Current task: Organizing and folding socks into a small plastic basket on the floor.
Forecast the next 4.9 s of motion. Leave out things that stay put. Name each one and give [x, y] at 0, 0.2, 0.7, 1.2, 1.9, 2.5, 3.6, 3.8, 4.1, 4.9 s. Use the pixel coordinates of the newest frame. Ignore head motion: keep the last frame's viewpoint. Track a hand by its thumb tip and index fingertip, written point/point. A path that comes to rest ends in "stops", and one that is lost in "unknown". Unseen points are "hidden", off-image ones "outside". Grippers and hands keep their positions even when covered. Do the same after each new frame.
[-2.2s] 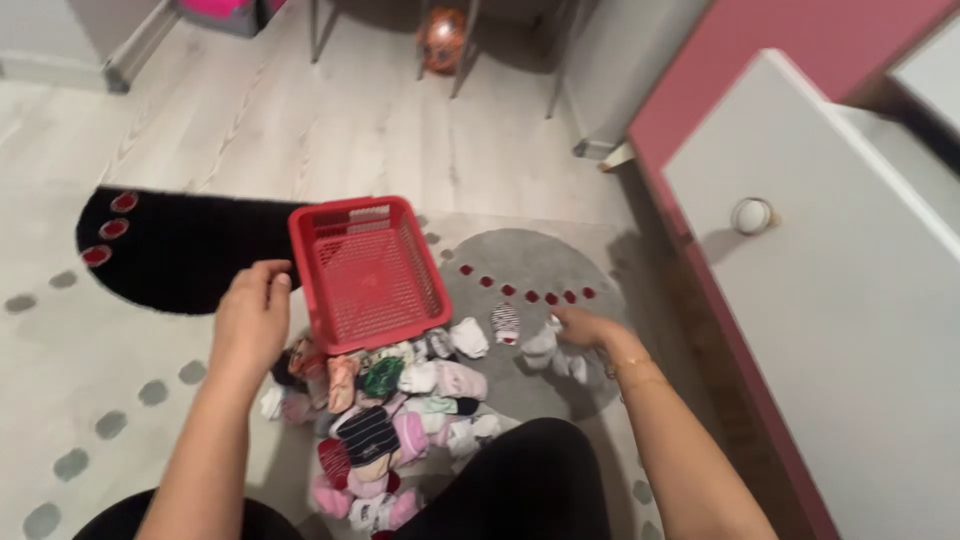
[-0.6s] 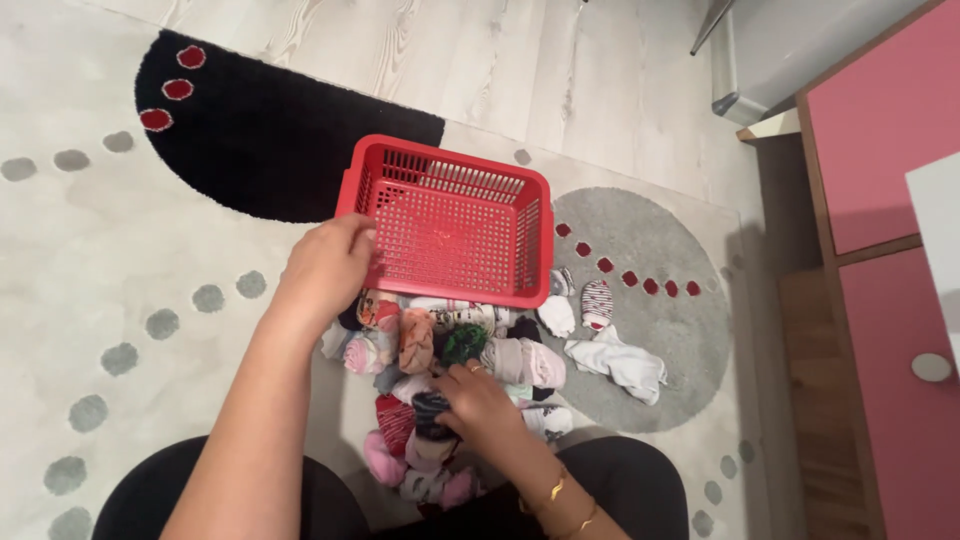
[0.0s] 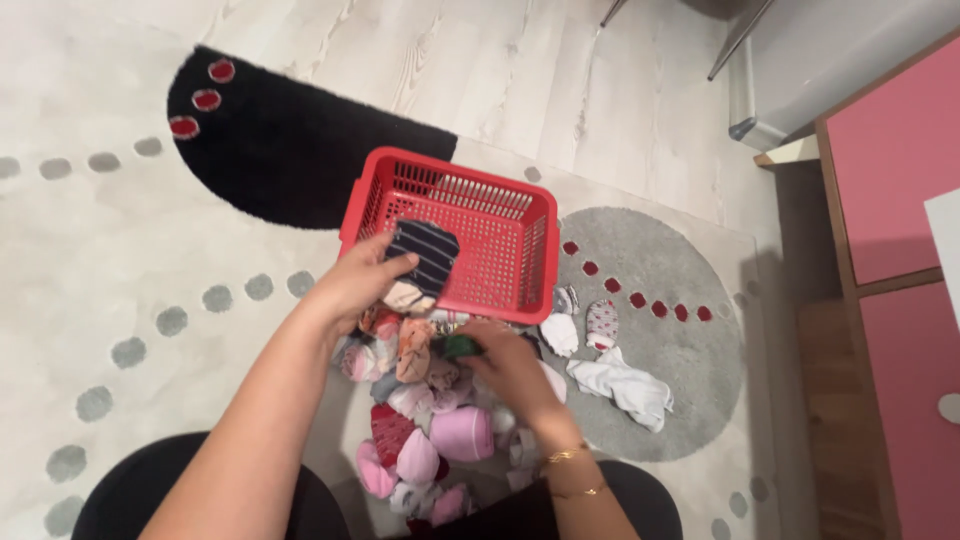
navy striped socks with cream cuff: [420, 262] [442, 286] [486, 287] [481, 259] [438, 206] [401, 199] [369, 162] stops
green and navy socks: [456, 347] [500, 322] [488, 317] [477, 285] [441, 231] [392, 217] [281, 159] stops
navy patterned socks: [359, 309] [359, 309] [359, 309] [359, 309] [359, 309] [359, 309] [359, 309] [356, 300] [352, 284] [413, 221]
cream and grey printed socks: [382, 308] [382, 308] [382, 308] [382, 308] [382, 308] [382, 308] [382, 308] [376, 308] [366, 307] [453, 258]
left hand: [415, 259]/[425, 247] [432, 283]/[445, 284] [479, 317]/[484, 308] [452, 303]/[458, 269] [409, 246]/[409, 210] [350, 181]/[350, 143] [306, 144]/[310, 129] [316, 144]/[322, 130] [331, 166]/[350, 169] [413, 222]/[427, 215]
right hand: [465, 360]/[457, 333] [514, 317]/[499, 302] [489, 332]/[497, 302] [588, 381]/[582, 350] outside/[715, 447] [405, 229]/[415, 202] [405, 237]/[401, 217] [382, 326]/[345, 314] [392, 304]/[366, 271] [464, 268]/[474, 231]

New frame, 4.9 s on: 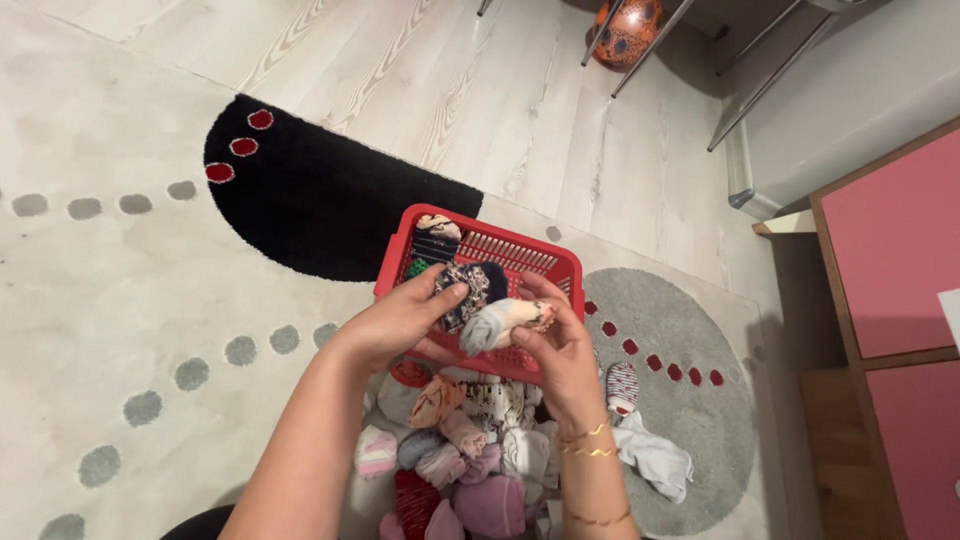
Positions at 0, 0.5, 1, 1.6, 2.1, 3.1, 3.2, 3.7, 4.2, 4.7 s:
navy patterned socks: [471, 288] [446, 301] [427, 268] [434, 252] [426, 253] stops
cream and grey printed socks: [502, 322] [453, 323] [428, 293] [432, 268] [427, 273] [421, 267] stops
grey socks with red cuff: [402, 387] [402, 387] [402, 387] [402, 387] [402, 387] [425, 289] stops
orange patterned socks: [435, 402] [435, 402] [435, 402] [435, 402] [435, 402] [435, 402] [435, 402] [387, 384] [427, 316] [412, 297]
left hand: [463, 284]/[469, 273] [453, 333]/[424, 300] [385, 263]/[371, 243] [395, 254]/[382, 237] [392, 252]/[383, 241] [386, 246]/[383, 236] stops
right hand: [513, 332]/[522, 295] [443, 336]/[448, 317] [423, 298]/[427, 276] [427, 277]/[462, 245] [441, 287]/[461, 231] [430, 292]/[442, 275] [432, 283]/[446, 266] [400, 394]/[393, 377] [438, 332]/[441, 300] [405, 290]/[433, 264]

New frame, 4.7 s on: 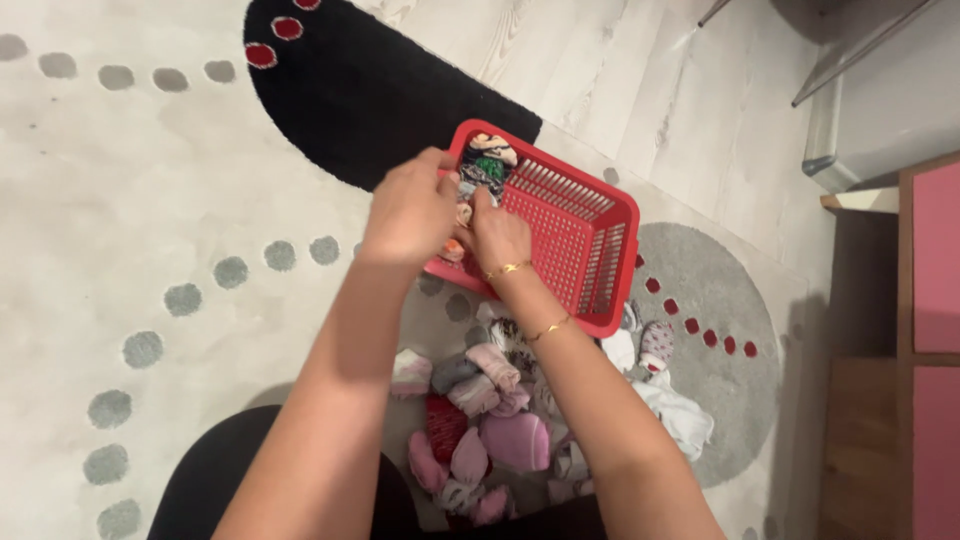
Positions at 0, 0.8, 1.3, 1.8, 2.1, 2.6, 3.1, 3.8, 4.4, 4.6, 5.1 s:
grey socks with red cuff: [468, 226] [468, 226] [468, 226] [468, 226] [468, 226] [461, 229] [458, 220] [454, 209] stops
orange patterned socks: [456, 235] [448, 240] [448, 240] [448, 240] [448, 240] [446, 243] [460, 208] [461, 230] stops
bright pink folded socks: [514, 441] [514, 441] [594, 351] [588, 356] [643, 354] [536, 311] [444, 265] [448, 266] stops
pale pink frilly socks: [590, 401] [590, 401] [590, 401] [590, 401] [590, 401] hidden hidden [593, 404] [647, 361] [590, 262] [575, 236]
left hand: [451, 173]/[448, 165] [454, 203]/[446, 193] [559, 308]/[541, 332] [560, 348]/[556, 335] [496, 314]/[492, 314] [457, 225]/[450, 253] [482, 202]/[461, 223] [498, 266]/[479, 265] [608, 375]/[603, 351] [548, 270]/[548, 256] [537, 219]/[535, 218]
right hand: [449, 227]/[482, 205] [531, 415]/[552, 431] [598, 398]/[616, 387] [589, 395]/[613, 342] [642, 364]/[641, 351] [543, 318]/[554, 292] [444, 262]/[448, 248] [585, 416]/[596, 382] [622, 364]/[617, 332] [559, 386]/[565, 370] [592, 364]/[589, 357]

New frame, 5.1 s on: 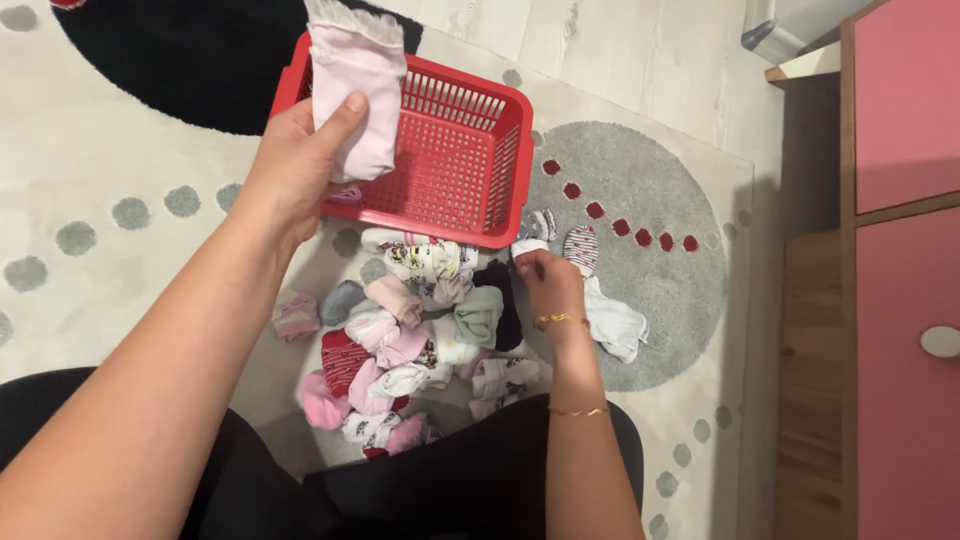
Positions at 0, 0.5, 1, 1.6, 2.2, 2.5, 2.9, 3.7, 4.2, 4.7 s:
pale pink frilly socks: [357, 90] [345, 85] [480, 179] [445, 103] [352, 22] [358, 37] [398, 65] [475, 109] [485, 87] [485, 87]
black socks: [499, 300] [493, 307] [492, 236] [455, 173] [391, 94] [415, 91] [426, 102] [488, 131] [489, 114] [489, 114]
left hand: [359, 98]/[372, 103] [349, 99]/[362, 90] [456, 218]/[472, 210] [403, 196]/[389, 147] [279, 72]/[287, 59] [254, 39]/[265, 30] [268, 55]/[281, 50] [265, 64]/[279, 58] [276, 48]/[290, 48] [293, 53]/[304, 70]
right hand: [516, 272]/[515, 267] [493, 304]/[504, 282] [475, 251]/[493, 209] [450, 182]/[474, 129] [389, 105]/[433, 42] [430, 126]/[480, 67] [425, 115]/[472, 71] [499, 147]/[500, 81] [516, 253]/[546, 222] [417, 329]/[419, 315]

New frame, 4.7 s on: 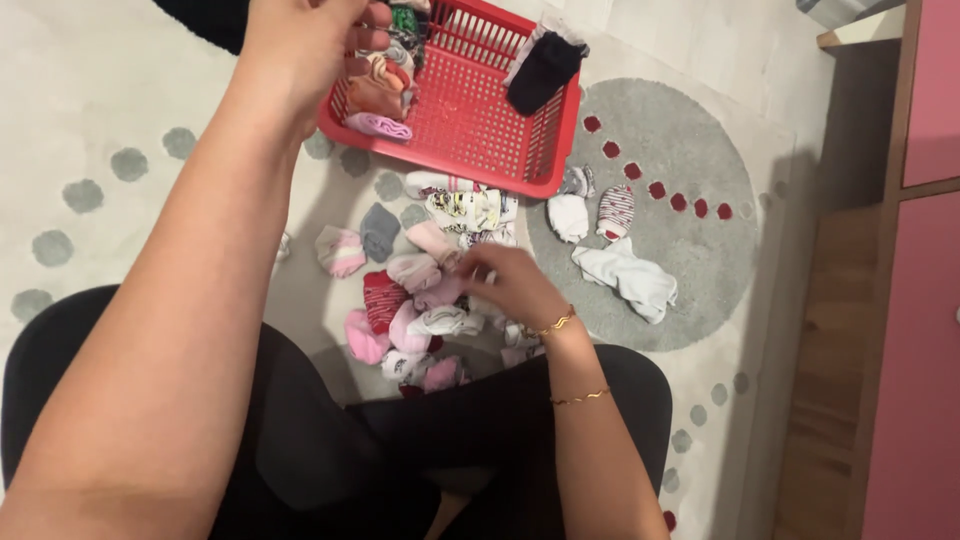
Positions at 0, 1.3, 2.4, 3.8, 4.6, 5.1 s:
white socks with grey band: hidden [539, 286] [468, 114] [514, 155] [518, 111] [517, 114]
grey patterned socks: [576, 181] [576, 181] [576, 181] [581, 78] [534, 88] [534, 88]
white cuffed sock: hidden [546, 312] [568, 265] stops
left hand: outside/[374, 9] [470, 164]/[477, 164] [466, 136]/[468, 107] [492, 166]/[494, 135] [503, 127]/[483, 84] [504, 141]/[478, 88]
right hand: [460, 286]/[462, 272] [536, 295]/[550, 283] [592, 246]/[597, 241] [580, 90]/[603, 60] [673, 225]/[671, 218] [602, 222]/[616, 227]

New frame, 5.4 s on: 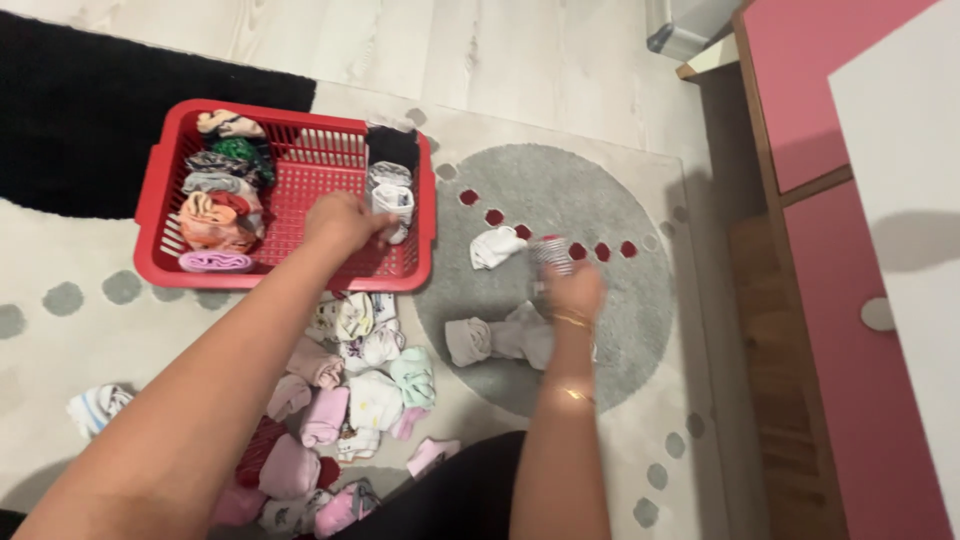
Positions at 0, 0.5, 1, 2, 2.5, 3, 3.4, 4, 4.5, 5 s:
red and white striped socks: [552, 260] [390, 236] [392, 250] [392, 250] [392, 250] [392, 250] [403, 240] [389, 219] stops
white socks with yellow print: [345, 315] [345, 315] [345, 315] [326, 319] [348, 348] [423, 318] [426, 275] [383, 254] stops
white socks with pink marks: hidden hidden [338, 298] [334, 310] [332, 317] [417, 292] [431, 250] [402, 243] [379, 237] [379, 237]
left hand: [391, 226]/[361, 226] [381, 219]/[366, 226] [386, 246]/[397, 245] [286, 332]/[297, 302] [326, 344]/[347, 301] [349, 273]/[370, 268] [391, 264]/[412, 260] [371, 228]/[365, 227] [372, 272]/[363, 253] [151, 294]/[147, 283]
right hand: [549, 268]/[568, 269] [402, 240]/[401, 218] [399, 268]/[401, 265] [324, 332]/[347, 309] [363, 368]/[362, 333] [431, 333]/[446, 288] [440, 287]/[436, 242] [402, 272]/[391, 236] [420, 293]/[419, 270] [349, 362]/[346, 348]

